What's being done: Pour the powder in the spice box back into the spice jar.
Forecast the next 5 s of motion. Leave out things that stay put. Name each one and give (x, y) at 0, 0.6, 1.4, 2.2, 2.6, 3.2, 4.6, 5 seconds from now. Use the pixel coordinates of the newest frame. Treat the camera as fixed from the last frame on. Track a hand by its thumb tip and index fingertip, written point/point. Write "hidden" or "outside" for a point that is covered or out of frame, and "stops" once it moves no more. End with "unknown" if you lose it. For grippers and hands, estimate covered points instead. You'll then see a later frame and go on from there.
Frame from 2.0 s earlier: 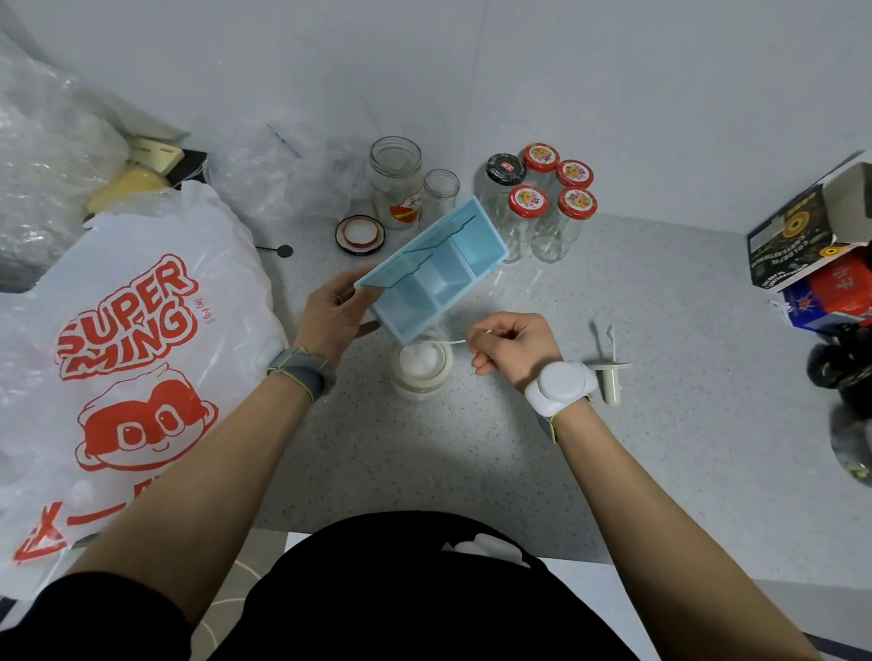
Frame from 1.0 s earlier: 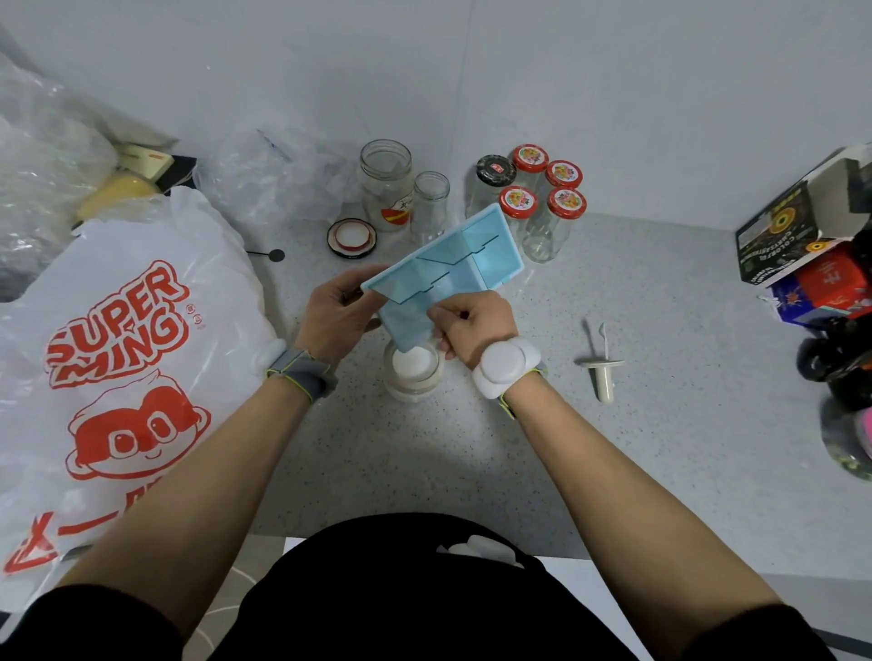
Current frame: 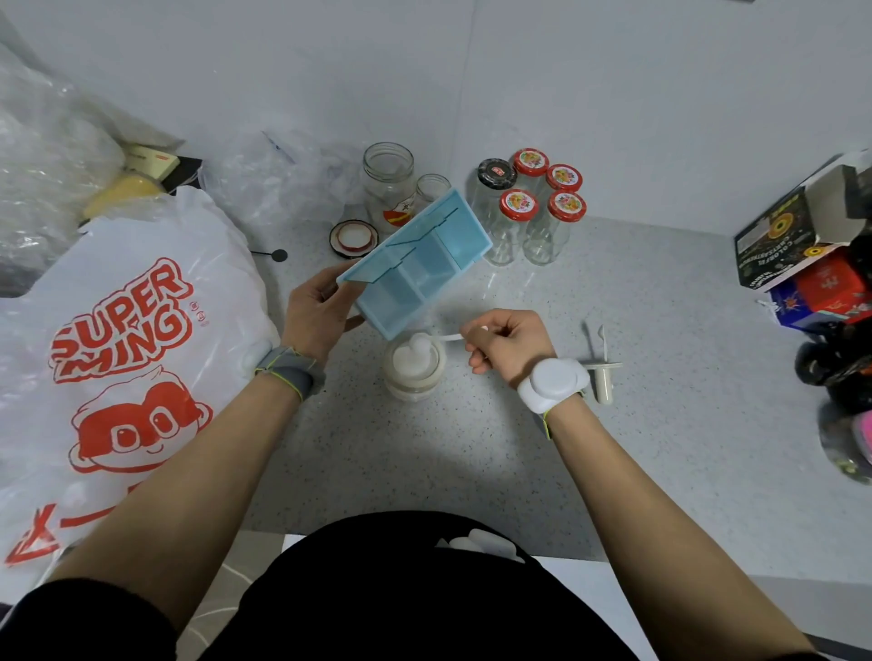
light blue spice box with hinged lid: (417, 266) (436, 269) (429, 269) (412, 267) (425, 270) (439, 272) (417, 270) (436, 269)
small white plastic spoon: (439, 339) (430, 297) (417, 315) (437, 345) (439, 302) hidden (445, 314) (434, 314)
left hand: (359, 277)/(365, 263) (380, 280)/(384, 264) (367, 275)/(373, 261) (356, 276)/(360, 265) (365, 280)/(371, 267) (379, 281)/(384, 267) (361, 280)/(367, 267) (376, 277)/(381, 263)
right hand: (469, 331)/(463, 334) (448, 295)/(445, 299) (437, 305)/(432, 313) (464, 337)/(458, 338) (469, 301)/(465, 302) (435, 307)/(425, 316) (474, 312)/(468, 313) (422, 306)/(419, 310)

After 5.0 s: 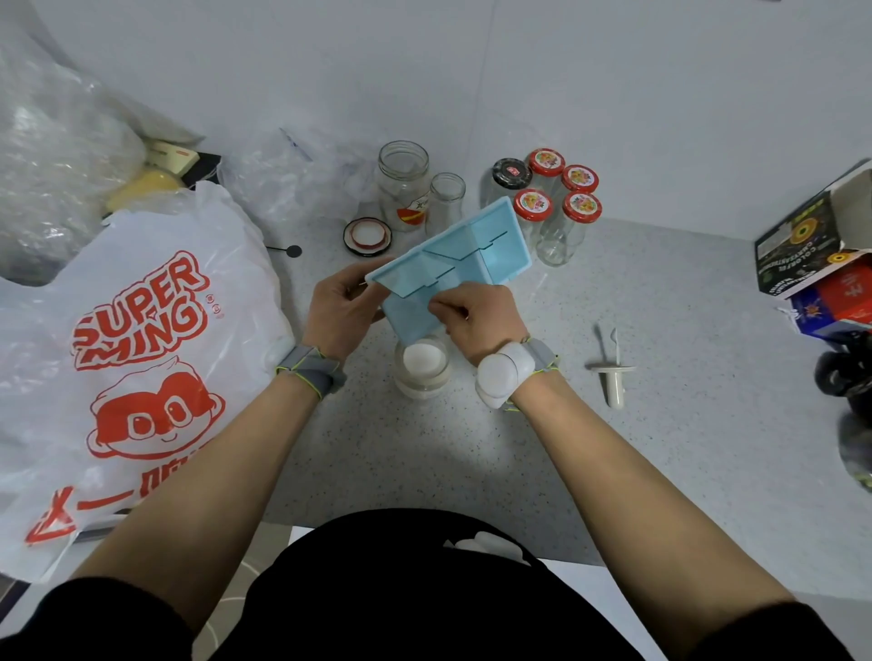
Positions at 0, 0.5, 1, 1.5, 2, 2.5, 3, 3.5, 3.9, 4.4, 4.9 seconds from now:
light blue spice box with hinged lid: (448, 267) (442, 267) (432, 265) (430, 267) (438, 270) (441, 277) (434, 268) (429, 268) (442, 271) (451, 278) (441, 276)
small white plastic spoon: (446, 313) (433, 313) (438, 310) (452, 339) (437, 297) (431, 304) (424, 310) (450, 337) (443, 298) (434, 310) (425, 322)
left hand: (388, 274)/(394, 260) (378, 272)/(386, 259) (370, 273)/(377, 261) (372, 277)/(377, 265) (382, 280)/(389, 267) (384, 288)/(389, 275) (371, 277)/(378, 264) (371, 277)/(376, 266) (382, 281)/(387, 269) (391, 285)/(398, 274) (378, 282)/(386, 270)
right hand: (434, 304)/(430, 307) (452, 304)/(443, 313) (472, 301)/(466, 308) (484, 337)/(474, 335) (458, 297)/(453, 295) (440, 314)/(430, 325) (458, 306)/(449, 306) (482, 336)/(473, 335) (472, 300)/(466, 299) (437, 311)/(431, 318) (457, 313)/(449, 317)

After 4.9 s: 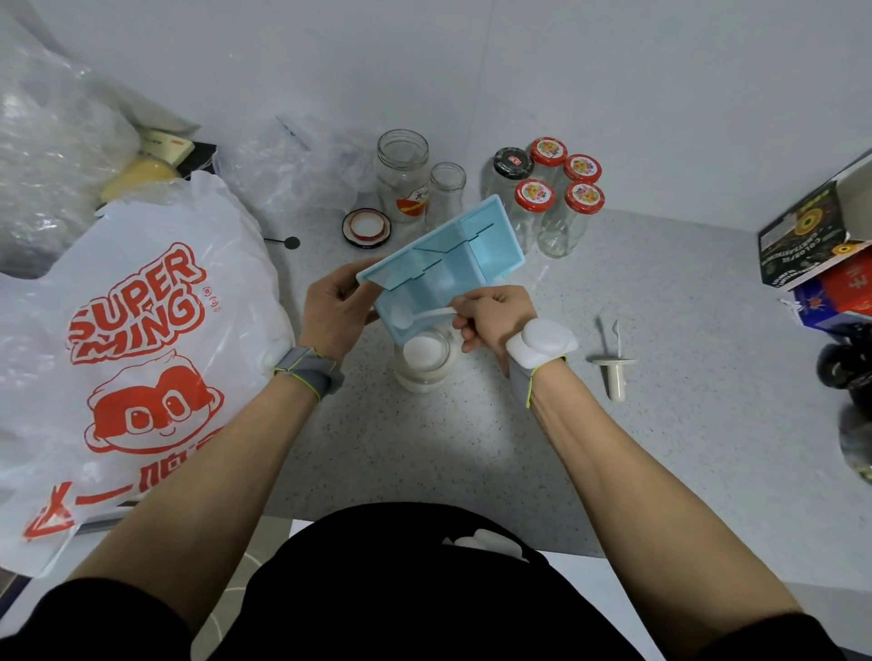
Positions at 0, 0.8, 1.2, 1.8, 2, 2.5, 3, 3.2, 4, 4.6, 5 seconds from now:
small white plastic spoon: (425, 315) (452, 336) (441, 296) (436, 305) (435, 307) (436, 304) (450, 340) (465, 318) (454, 311) (445, 306) (452, 340)
right hand: (458, 306)/(450, 310) (485, 331)/(475, 330) (462, 294)/(455, 296) (450, 300)/(440, 311) (458, 299)/(445, 307) (472, 297)/(463, 301) (483, 335)/(473, 335) (491, 319)/(483, 321) (451, 296)/(441, 309) (483, 301)/(472, 306) (485, 336)/(475, 337)

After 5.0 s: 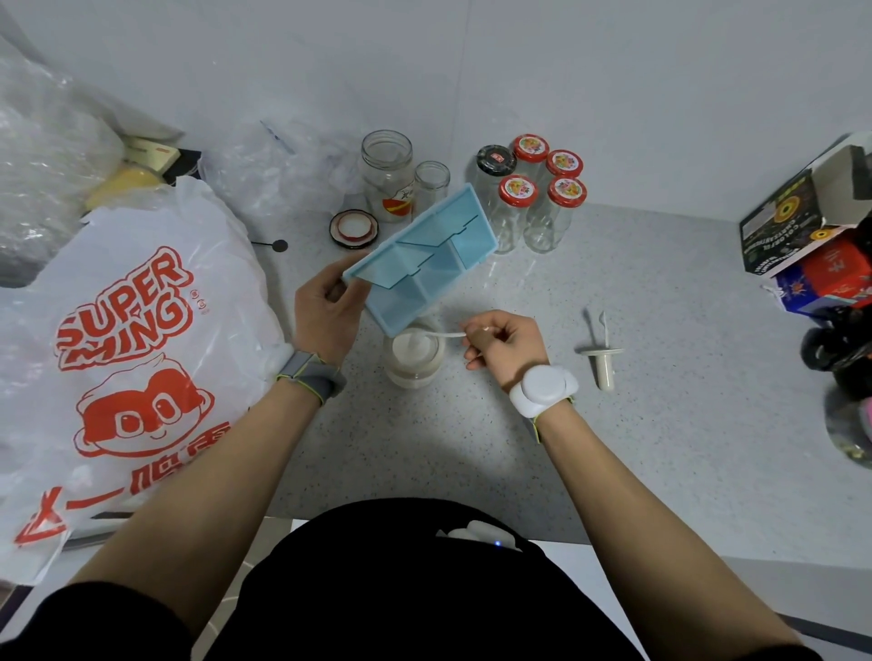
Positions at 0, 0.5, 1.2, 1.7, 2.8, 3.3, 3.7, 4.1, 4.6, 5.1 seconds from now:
light blue spice box with hinged lid: (420, 260) (422, 213) (391, 239) (422, 248) (420, 240) (407, 247) (420, 253) (431, 247) (447, 268) (454, 276)
small white plastic spoon: (440, 334) (456, 300) (443, 284) (421, 291) (421, 292) (441, 333) (451, 314) (448, 312) (453, 323) (452, 334)
left hand: (364, 275)/(371, 258) (346, 244)/(353, 230) (323, 263)/(326, 248) (354, 268)/(351, 246) (355, 257)/(359, 242) (347, 265)/(349, 253) (374, 278)/(357, 267) (396, 305)/(366, 284) (418, 340)/(385, 304) (422, 351)/(389, 319)
right hand: (472, 329)/(462, 330) (488, 304)/(476, 298) (482, 290)/(469, 285) (450, 284)/(444, 288) (455, 286)/(449, 296) (475, 330)/(465, 332) (481, 316)/(472, 316) (471, 314)/(462, 309) (473, 336)/(465, 321) (466, 337)/(460, 333)

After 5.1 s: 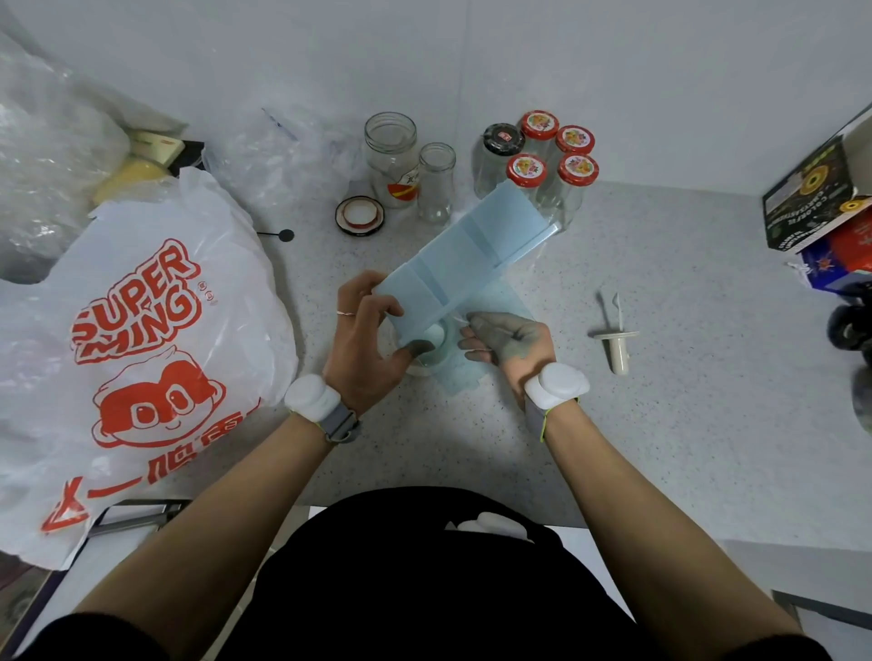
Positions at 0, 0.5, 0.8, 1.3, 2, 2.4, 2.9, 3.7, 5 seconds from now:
light blue spice box with hinged lid: (461, 260) (472, 269) (473, 273) (464, 265) (460, 255) (451, 254) (462, 259) stops
right hand: (475, 323)/(468, 319) (475, 330)/(465, 326) (476, 333)/(465, 329) (446, 323)/(439, 316) (445, 316)/(441, 312) (461, 318)/(456, 311) (448, 322)/(442, 317) (457, 314)/(450, 311) (474, 331)/(469, 327)

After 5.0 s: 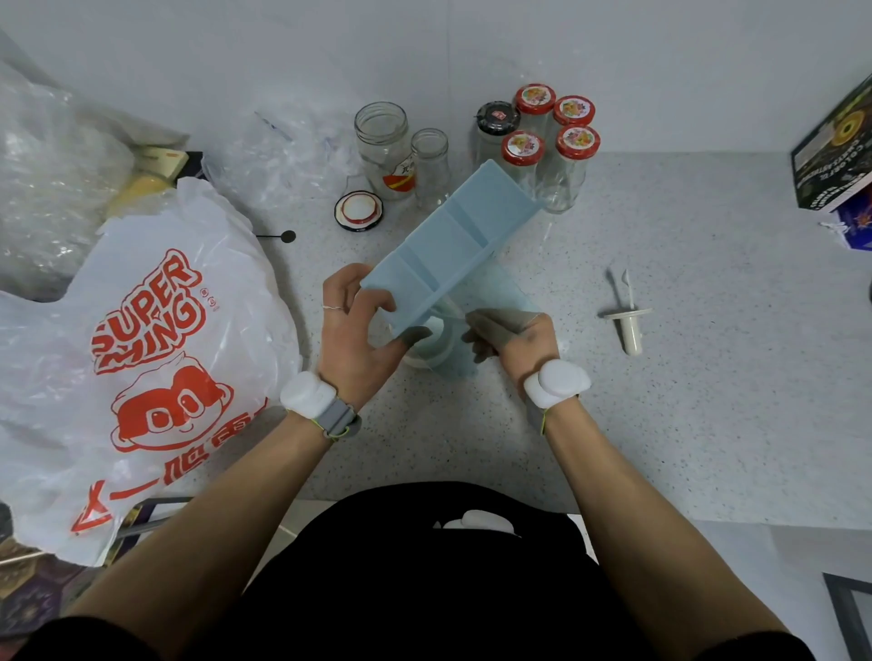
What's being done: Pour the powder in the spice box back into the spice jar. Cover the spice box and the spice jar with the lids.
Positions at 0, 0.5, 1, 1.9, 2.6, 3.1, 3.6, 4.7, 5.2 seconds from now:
light blue spice box with hinged lid: (450, 247) (450, 243) (446, 243) (451, 231) (507, 201) (571, 184) (561, 189) (547, 225) (545, 227)
small white plastic spoon: hidden hidden hidden (455, 256) (537, 196) hidden hidden hidden hidden
left hand: (424, 323)/(388, 299) (426, 324)/(391, 300) (427, 320)/(389, 299) (392, 259)/(378, 238) (440, 184)/(448, 201) (498, 160)/(501, 184) (509, 142)/(501, 182) (479, 125)/(512, 205) (481, 208)/(485, 219)
right hand: (470, 319)/(464, 316) (471, 312)/(465, 308) (468, 315)/(462, 310) (477, 261)/(470, 257) (580, 180)/(567, 189) (570, 178)/(556, 196) (560, 244)/(621, 62) (542, 235)/(533, 213) (535, 230)/(549, 223)

